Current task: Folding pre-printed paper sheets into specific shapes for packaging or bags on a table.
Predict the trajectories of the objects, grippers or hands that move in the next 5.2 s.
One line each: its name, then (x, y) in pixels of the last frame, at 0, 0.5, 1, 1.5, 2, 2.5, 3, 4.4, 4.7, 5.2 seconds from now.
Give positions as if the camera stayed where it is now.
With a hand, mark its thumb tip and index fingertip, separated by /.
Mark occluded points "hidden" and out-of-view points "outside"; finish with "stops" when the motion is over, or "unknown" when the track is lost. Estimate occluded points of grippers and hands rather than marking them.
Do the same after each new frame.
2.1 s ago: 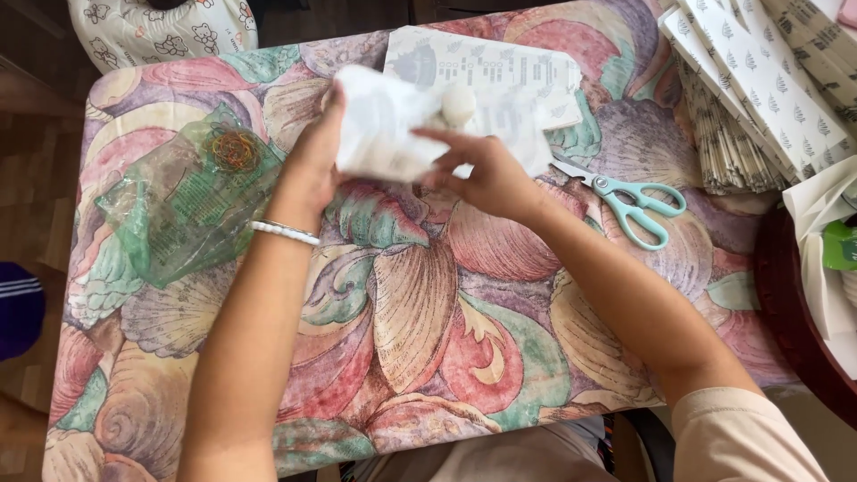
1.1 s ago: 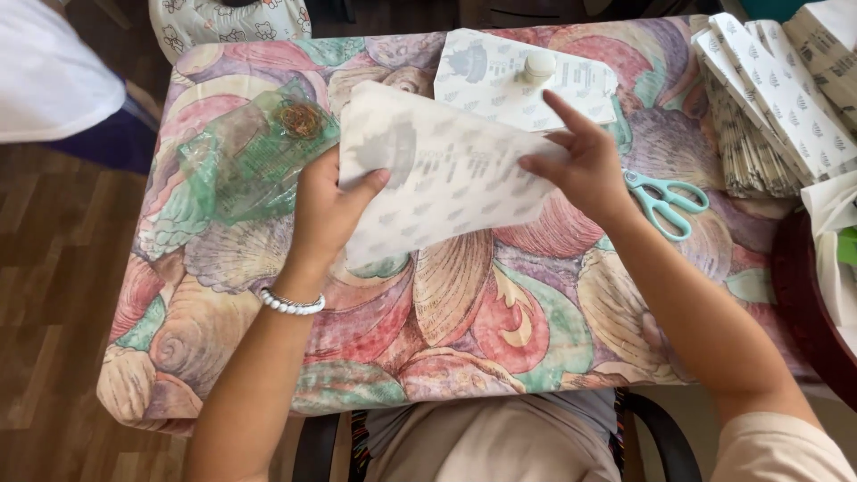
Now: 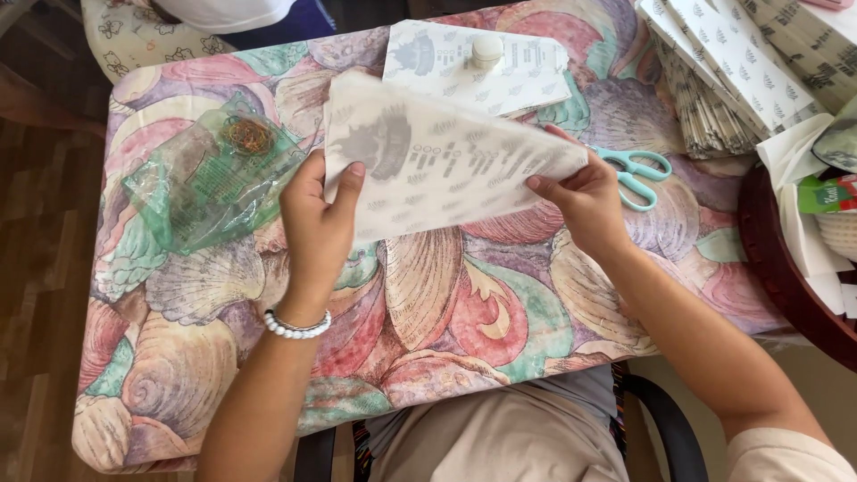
white leaf-printed paper sheet: (442, 158) (448, 164) (449, 179) (457, 191) (462, 173) (461, 174) (457, 173) (445, 245) (476, 232) (451, 234)
left hand: (353, 165)/(355, 165) (355, 170)/(361, 157) (355, 186)/(361, 171) (360, 187)/(372, 173) (376, 180)/(372, 169) (368, 183)/(371, 179) (370, 177)/(372, 169) (360, 184)/(366, 181) (394, 218)/(397, 210) (366, 232)/(379, 228)
right hand: (525, 185)/(548, 130) (520, 187)/(552, 127) (516, 191)/(548, 129) (515, 196)/(541, 144) (525, 178)/(545, 165) (522, 185)/(541, 169) (521, 184)/(539, 168) (480, 223)/(478, 211) (509, 187)/(508, 182) (483, 257)/(473, 156)

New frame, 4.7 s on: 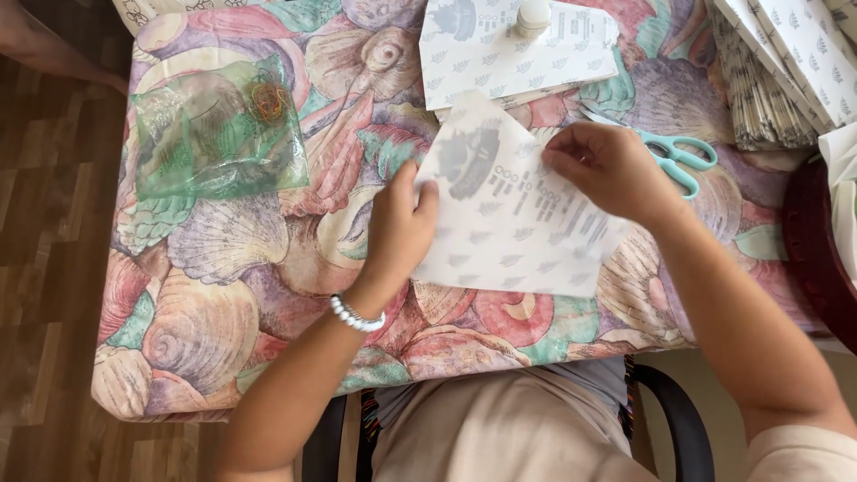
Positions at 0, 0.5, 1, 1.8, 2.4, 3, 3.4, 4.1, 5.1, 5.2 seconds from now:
white leaf-printed paper sheet: (512, 208) (487, 207) (481, 187) (488, 196) (506, 263) (503, 265) (505, 264) (497, 266) stops
left hand: (429, 186)/(431, 179) (400, 199)/(412, 195) (407, 198)/(411, 198) (418, 218)/(415, 240) (430, 201)/(436, 198) (426, 195)/(433, 197) (419, 195)/(423, 204) (434, 196)/(430, 205) (442, 214)/(459, 193) (440, 217)/(453, 196)
right hand: (551, 162)/(549, 157) (518, 233)/(516, 126) (542, 174)/(530, 130) (553, 147)/(552, 146) (503, 194)/(496, 187) (503, 195)/(498, 194) (514, 198)/(513, 203) (512, 205)/(505, 208) (506, 206)/(486, 206) (506, 205)/(486, 208)

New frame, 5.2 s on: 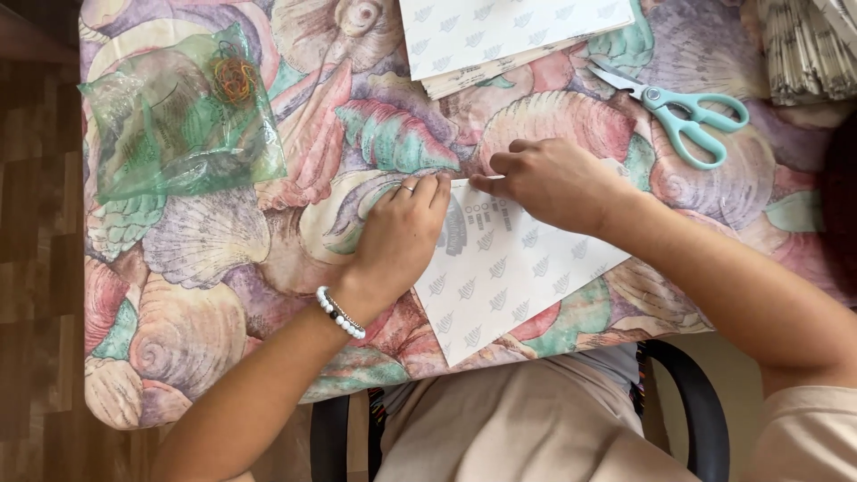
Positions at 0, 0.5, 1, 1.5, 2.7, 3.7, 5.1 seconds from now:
white leaf-printed paper sheet: (502, 257) (512, 252) (510, 257) (513, 256) (517, 254) (521, 247) (511, 248)
left hand: (432, 203)/(446, 178) (434, 214)/(462, 179) (429, 218)/(468, 171) (431, 225)/(472, 180) (456, 209)/(502, 169) (477, 215)/(515, 171) (474, 211)/(500, 179)
right hand: (506, 185)/(484, 188) (565, 174)/(563, 174) (576, 195)/(559, 187) (579, 191)/(546, 181) (580, 184)/(564, 181) (611, 182)/(588, 182) (581, 198)/(554, 168)

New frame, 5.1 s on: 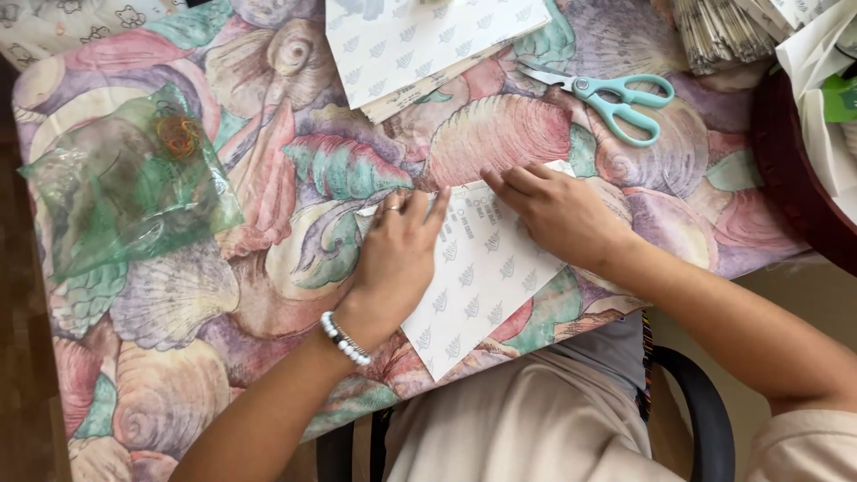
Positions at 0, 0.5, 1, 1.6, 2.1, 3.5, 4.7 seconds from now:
white leaf-printed paper sheet: (469, 261) (469, 264) (475, 261) (472, 268) (478, 258) (526, 131) (512, 218)
left hand: (428, 232)/(446, 197) (461, 260)/(431, 197) (461, 256)/(433, 196) (460, 257)/(440, 201) (494, 213)/(462, 182) (467, 143)/(472, 142) (404, 203)/(409, 203)
right hand: (524, 202)/(493, 179) (511, 202)/(477, 193) (611, 187)/(570, 174) (529, 199)/(497, 193) (591, 181)/(554, 151) (543, 173)/(549, 143) (503, 184)/(469, 168)

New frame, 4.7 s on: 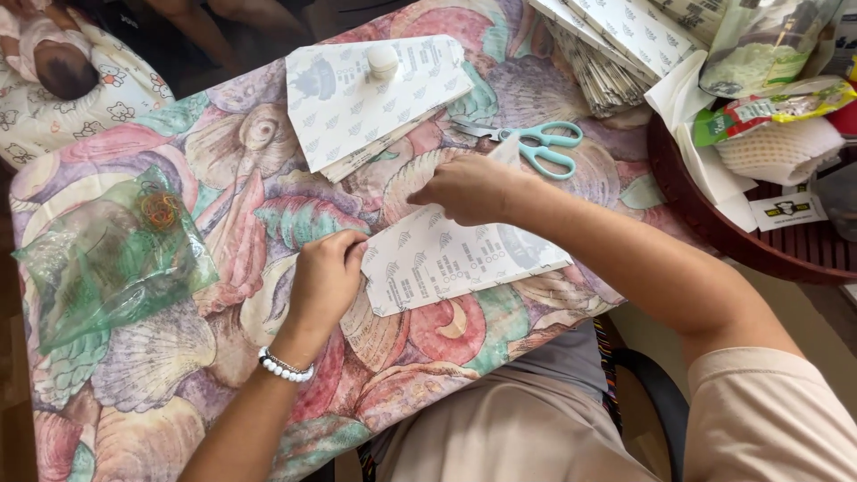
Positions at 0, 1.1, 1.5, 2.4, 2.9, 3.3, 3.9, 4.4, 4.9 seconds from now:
white leaf-printed paper sheet: (462, 248) (482, 249) (476, 251) (464, 258) (468, 255) stops
left hand: (364, 243)/(369, 243) (397, 313)/(402, 304) (395, 313)/(398, 306) (393, 312)/(404, 307) (399, 315)/(410, 306) (395, 316)/(413, 300) (407, 315)/(421, 300) stops
right hand: (451, 218)/(420, 208) (431, 334)/(447, 301) (449, 321)/(447, 314) (453, 294)/(454, 296) (503, 279)/(496, 280) (521, 274)/(518, 276) (490, 284)/(483, 285) (513, 274)/(502, 279) (477, 280)/(471, 285)

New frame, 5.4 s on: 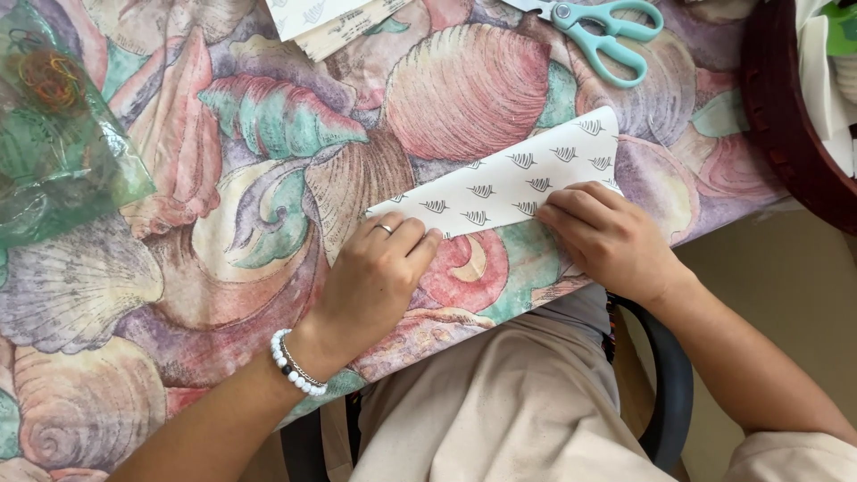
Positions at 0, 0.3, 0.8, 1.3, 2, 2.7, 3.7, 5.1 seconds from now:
left hand: (430, 240)/(437, 238) (429, 248)/(438, 240) (422, 236)/(427, 228) (418, 234)/(428, 231) (414, 235)/(425, 231) (411, 232)/(424, 236) (444, 248)/(464, 232) (451, 243)/(488, 225)
right hand: (553, 212)/(545, 215) (550, 214)/(545, 216) (516, 232)/(506, 229) (564, 216)/(547, 218) (521, 215)/(508, 188) (446, 225)/(433, 188) (550, 212)/(535, 218) (474, 210)/(460, 165)

